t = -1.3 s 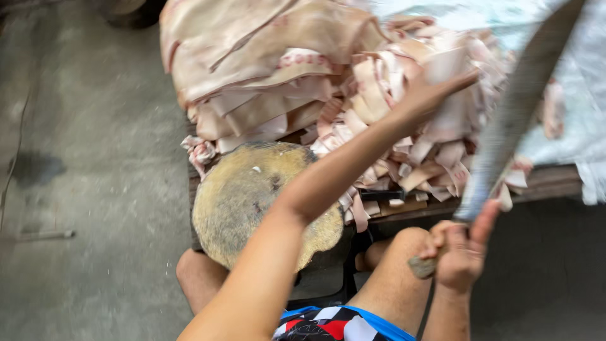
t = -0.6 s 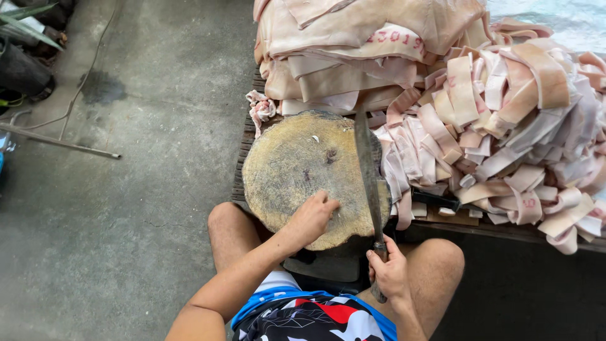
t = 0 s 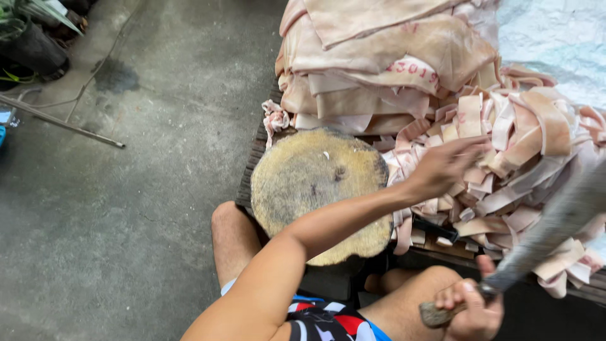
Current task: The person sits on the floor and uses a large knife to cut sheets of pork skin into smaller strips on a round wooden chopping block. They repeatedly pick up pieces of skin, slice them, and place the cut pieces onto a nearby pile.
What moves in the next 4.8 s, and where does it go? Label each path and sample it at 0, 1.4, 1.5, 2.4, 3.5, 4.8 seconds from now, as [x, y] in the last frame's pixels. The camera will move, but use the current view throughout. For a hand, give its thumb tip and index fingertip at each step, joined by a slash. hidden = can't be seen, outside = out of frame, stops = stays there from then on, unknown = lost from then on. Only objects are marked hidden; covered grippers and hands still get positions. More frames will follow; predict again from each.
large knife: [540, 242] [410, 184] [411, 195] [398, 218] [333, 175] [338, 189]
long sheet of pork skin: [365, 17] outside [439, 5] [432, 90] [294, 179] [308, 184]
left hand: [480, 151]/[490, 137] [349, 93]/[363, 84] [354, 107]/[363, 96] [385, 50]/[379, 53] [269, 182]/[271, 176] [258, 190]/[261, 183]
right hand: [467, 287]/[484, 256] [384, 244]/[399, 223] [384, 252]/[395, 233] [381, 269]/[384, 247] [339, 241]/[347, 219] [347, 252]/[352, 227]

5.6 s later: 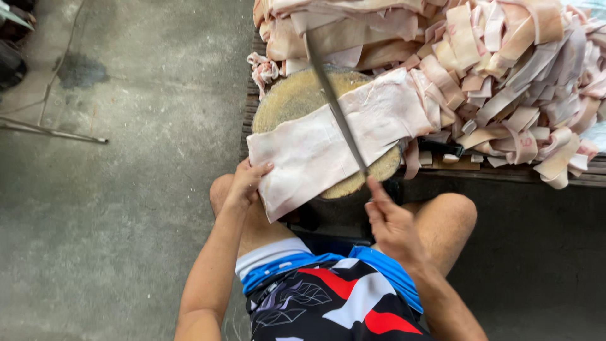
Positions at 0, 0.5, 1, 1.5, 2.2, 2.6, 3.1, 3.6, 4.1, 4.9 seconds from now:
large knife: [344, 128] [336, 149] [367, 119] [423, 117] [359, 125] [325, 139] [324, 140] [378, 130] [333, 142] [343, 137]
long sheet of pork skin: [329, 144] [298, 163] [312, 156] [314, 152] [309, 157] [309, 154] [309, 153] [299, 149] [303, 148] [295, 152]
left hand: [272, 162]/[272, 153] [267, 163]/[266, 155] [290, 155]/[290, 147] [291, 158]/[290, 148] [292, 154]/[289, 144] [291, 150]/[289, 142] [293, 155]/[290, 146] [289, 163]/[278, 149] [277, 158]/[258, 139] [273, 160]/[257, 142]
right hand: [367, 207]/[370, 178] [357, 208]/[355, 187] [377, 194]/[387, 167] [412, 223]/[436, 201] [368, 194]/[373, 170] [341, 200]/[343, 173] [344, 203]/[344, 181] [387, 185]/[393, 159] [349, 207]/[351, 181] [365, 207]/[367, 184]

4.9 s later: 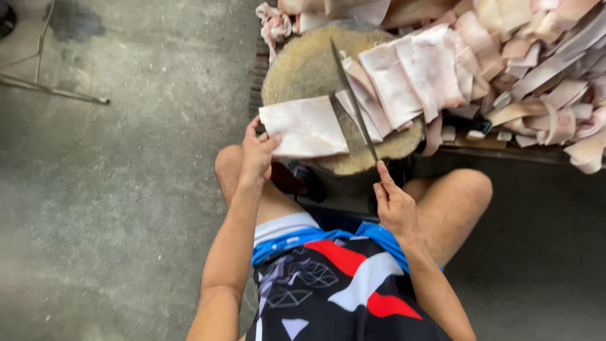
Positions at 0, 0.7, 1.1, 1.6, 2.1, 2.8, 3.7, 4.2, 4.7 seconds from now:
large knife: [359, 114] [341, 102] [337, 118] [342, 118] [326, 126] [325, 121] [332, 115] [406, 97] [312, 117]
long sheet of pork skin: [304, 128] [317, 126] [315, 126] [321, 128] [323, 159] [319, 132] [312, 135] [319, 136] [307, 129]
left hand: [281, 137]/[264, 116] [289, 130]/[284, 117] [290, 133]/[285, 120] [314, 112]/[309, 102] [316, 162]/[314, 155] [296, 136]/[295, 125] [300, 132]/[298, 123] [299, 134]/[298, 131] [313, 139]/[314, 137]
right hand: [377, 190]/[382, 166] [368, 190]/[372, 161] [357, 188]/[361, 165] [357, 193]/[362, 166] [345, 201]/[349, 172] [347, 190]/[349, 164] [360, 184]/[363, 158] [380, 221]/[401, 203] [337, 187]/[338, 159]

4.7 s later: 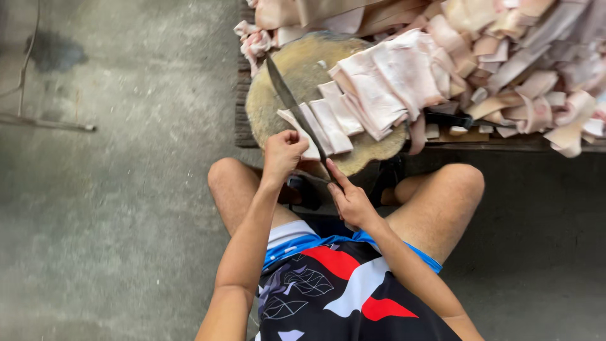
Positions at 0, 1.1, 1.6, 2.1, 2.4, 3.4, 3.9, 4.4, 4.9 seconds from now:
large knife: [301, 118] [462, 82] [456, 83] [469, 85] [470, 87] [402, 123] [410, 128] [553, 75] [576, 72]
square piece of pork skin: [388, 81] [420, 62] [410, 75] [418, 70] [442, 60] [468, 63] stops
bunch of short pork skin strips: [331, 118] [366, 114] [385, 111] [390, 117] [413, 97] [383, 125] [405, 94] outside hidden
left hand: [305, 140]/[306, 139] [368, 106]/[380, 103] [334, 151]/[375, 108] [350, 146]/[390, 102] [371, 152]/[413, 104] [325, 153]/[377, 124] [364, 123]/[365, 102] outside [396, 95]/[392, 70]
right hand: [331, 186]/[330, 158] [431, 152]/[444, 124] [429, 158]/[440, 126] [437, 158]/[447, 127] [435, 160]/[447, 128] [399, 183]/[409, 154] [408, 188]/[416, 158] [508, 154]/[532, 123] [505, 149]/[547, 120]

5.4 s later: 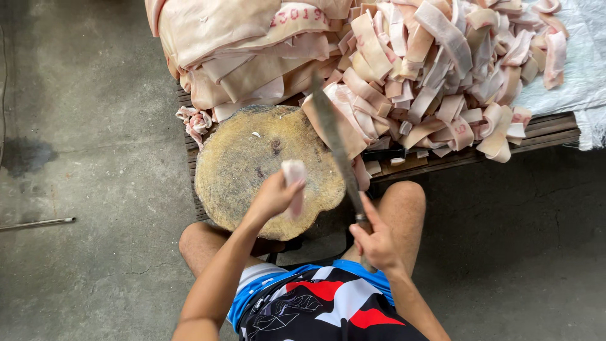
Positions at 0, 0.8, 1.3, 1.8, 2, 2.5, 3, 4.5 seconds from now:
large knife: [343, 166] [405, 164] [325, 176] [321, 174] [320, 171] [299, 185] [297, 190] [299, 180]
square piece of pork skin: [339, 118] [337, 131] [259, 185] [246, 193] [246, 190] [250, 179] [252, 179] [259, 183]
left hand: [304, 182]/[298, 176] [314, 126]/[313, 127] [235, 167]/[221, 154] [274, 153]/[269, 153] [271, 147]/[267, 148] [259, 149]/[263, 152] [262, 146]/[263, 152] [229, 147]/[230, 150]
right hand: [354, 228]/[362, 191] [394, 233]/[411, 198] [336, 233]/[342, 199] [332, 232]/[338, 199] [332, 232]/[338, 198] [328, 248]/[329, 216] [333, 258]/[334, 229] [323, 232]/[323, 204]

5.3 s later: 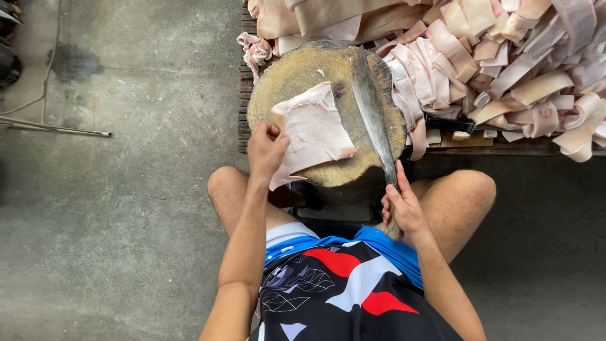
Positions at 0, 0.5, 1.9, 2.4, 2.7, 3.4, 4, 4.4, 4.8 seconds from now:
large knife: [379, 137] [364, 118] [349, 107] [489, 103] [340, 134] [328, 125] [334, 124] [356, 123] [369, 121]
square piece of pork skin: [311, 133] [322, 139] [320, 140] [319, 139] [321, 147] [319, 144] [319, 142] [299, 135] [312, 147]
left hand: [280, 138]/[273, 131] [290, 142]/[289, 120] [291, 127]/[293, 116] [289, 128]/[291, 121] [288, 130]/[290, 121] [288, 129]/[289, 124] [284, 126]/[286, 122] [271, 126]/[269, 121] [303, 132]/[302, 124]
right hand: [388, 189]/[398, 163] [385, 195]/[391, 168] [369, 190]/[373, 164] [388, 212]/[400, 186] [358, 199]/[359, 176] [352, 195]/[354, 167] [359, 196]/[361, 169] [379, 194]/[384, 165] [381, 174]/[388, 144]

